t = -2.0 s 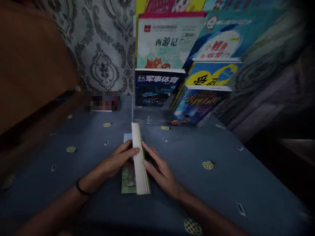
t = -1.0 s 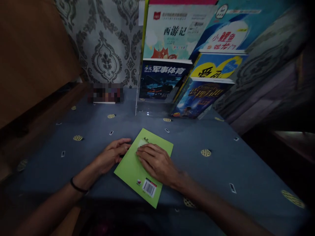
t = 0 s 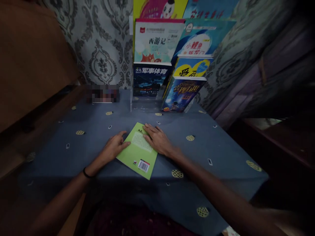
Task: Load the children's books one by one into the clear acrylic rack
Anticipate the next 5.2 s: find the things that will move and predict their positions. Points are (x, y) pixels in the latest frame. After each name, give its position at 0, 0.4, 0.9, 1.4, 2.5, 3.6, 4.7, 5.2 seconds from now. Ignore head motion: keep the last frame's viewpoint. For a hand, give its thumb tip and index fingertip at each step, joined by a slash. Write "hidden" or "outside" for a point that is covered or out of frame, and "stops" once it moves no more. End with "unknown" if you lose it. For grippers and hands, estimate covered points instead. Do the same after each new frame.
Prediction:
book with guitar-playing boy cover and green back: (139, 150) (139, 151) (149, 149) (153, 136) (158, 62) (150, 79) stops
left hand: (130, 141)/(128, 134) (132, 142)/(129, 138) (138, 138)/(149, 137) (141, 124)/(133, 112) (138, 68)/(137, 72) (136, 82)/(136, 78) (135, 75)/(135, 80) (135, 77)/(134, 73)
right hand: (144, 135)/(142, 127) (147, 158)/(143, 146) (157, 145)/(148, 134) (162, 129)/(155, 126) (170, 66)/(169, 63) (164, 79)/(161, 73) (163, 80)/(161, 76) (162, 79)/(162, 72)

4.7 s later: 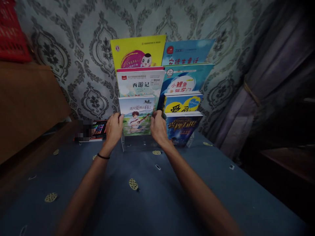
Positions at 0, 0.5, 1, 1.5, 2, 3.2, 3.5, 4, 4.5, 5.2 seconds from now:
left hand: (122, 115)/(122, 119) (122, 117)/(120, 113) (122, 117)/(121, 109) (122, 118)/(124, 112) (122, 118)/(124, 118) (121, 118)/(123, 110) stops
right hand: (152, 117)/(151, 114) (151, 118)/(150, 110) (148, 119)/(146, 114) (148, 119)/(146, 115) (148, 120)/(146, 114) (146, 121)/(146, 115) (146, 122)/(146, 116) (146, 122)/(146, 116) stops

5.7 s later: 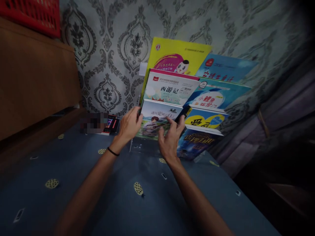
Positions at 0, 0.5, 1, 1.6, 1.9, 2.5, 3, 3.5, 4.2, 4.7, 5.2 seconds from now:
red and black folk culture book: (102, 123) (102, 123) (102, 123) (103, 124) (102, 125) (99, 127) (100, 135) (117, 190) (120, 201) stops
left hand: (141, 115)/(142, 111) (142, 114)/(141, 115) (133, 111)/(134, 113) (116, 132)/(110, 125) (111, 132)/(111, 128) (105, 133)/(104, 133) (106, 146)/(105, 145) (133, 215)/(125, 205) (109, 180)/(114, 172) (112, 180)/(117, 170) (123, 181)/(127, 170)
right hand: (162, 128)/(165, 117) (167, 126)/(171, 114) (167, 126)/(170, 114) (168, 126)/(165, 116) (163, 128)/(156, 121) (156, 135)/(145, 131) (148, 139)/(137, 136) (123, 172)/(116, 170) (129, 189)/(120, 183) (131, 188)/(123, 182) (131, 189)/(124, 184)

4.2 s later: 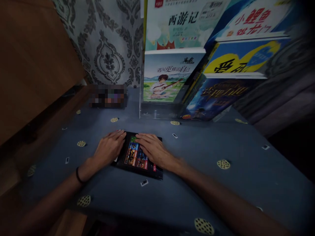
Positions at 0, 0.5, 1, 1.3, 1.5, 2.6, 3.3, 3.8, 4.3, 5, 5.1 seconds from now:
left hand: (123, 140)/(127, 135) (125, 141)/(129, 134) (135, 141)/(139, 133) (136, 140)/(139, 132) (135, 140)/(138, 133) (157, 147)/(162, 141) (161, 162)/(165, 150) (158, 186)/(166, 154) (163, 179)/(169, 161) (139, 184)/(149, 175) (130, 182)/(139, 172)
right hand: (141, 146)/(133, 142) (143, 145)/(136, 142) (143, 146)/(136, 143) (151, 143)/(145, 141) (160, 140)/(153, 138) (169, 130)/(161, 127) (164, 136)/(158, 141) (167, 133)/(159, 135) (166, 133)/(158, 133) (164, 136)/(156, 134) (163, 136)/(156, 134)

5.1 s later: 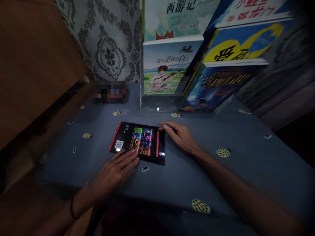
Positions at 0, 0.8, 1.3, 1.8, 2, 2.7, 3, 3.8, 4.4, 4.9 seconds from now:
red and black folk culture book: (138, 142) (138, 142) (138, 140) (140, 140) (140, 141) (141, 141) (140, 142) (146, 133) (144, 129) (152, 139)
left hand: (132, 168)/(141, 160) (117, 140)/(120, 133) (122, 129)/(124, 125) (134, 140)/(137, 131) (136, 134)/(139, 128) (137, 140)/(140, 130) (135, 162)/(142, 141) (130, 134)/(125, 143) (131, 117)/(132, 123) (134, 129)/(130, 135)
right hand: (163, 126)/(157, 125) (163, 126)/(157, 125) (162, 127)/(157, 126) (163, 127)/(157, 126) (160, 129)/(154, 127) (148, 140)/(143, 130) (149, 138)/(143, 130) (168, 123)/(159, 136) (167, 125)/(165, 128) (163, 127)/(167, 131)

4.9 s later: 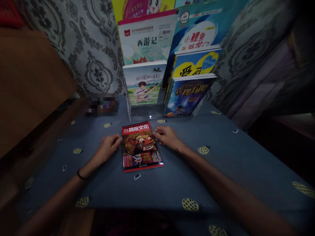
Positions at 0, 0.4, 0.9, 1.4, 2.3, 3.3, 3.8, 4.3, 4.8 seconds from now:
left hand: (124, 138)/(121, 145) (123, 136)/(126, 131) (121, 137)/(123, 129) (121, 136)/(123, 128) (124, 135)/(126, 131) (149, 137)/(151, 131) (152, 154)/(159, 147) (153, 170)/(165, 165) (127, 135)/(132, 129)
right hand: (150, 133)/(154, 137) (149, 134)/(148, 136) (122, 145)/(119, 138) (120, 145)/(120, 136) (148, 121)/(142, 119) (147, 120)/(142, 118) (147, 120)/(142, 119) (147, 121)/(142, 120) (143, 127)/(140, 123)

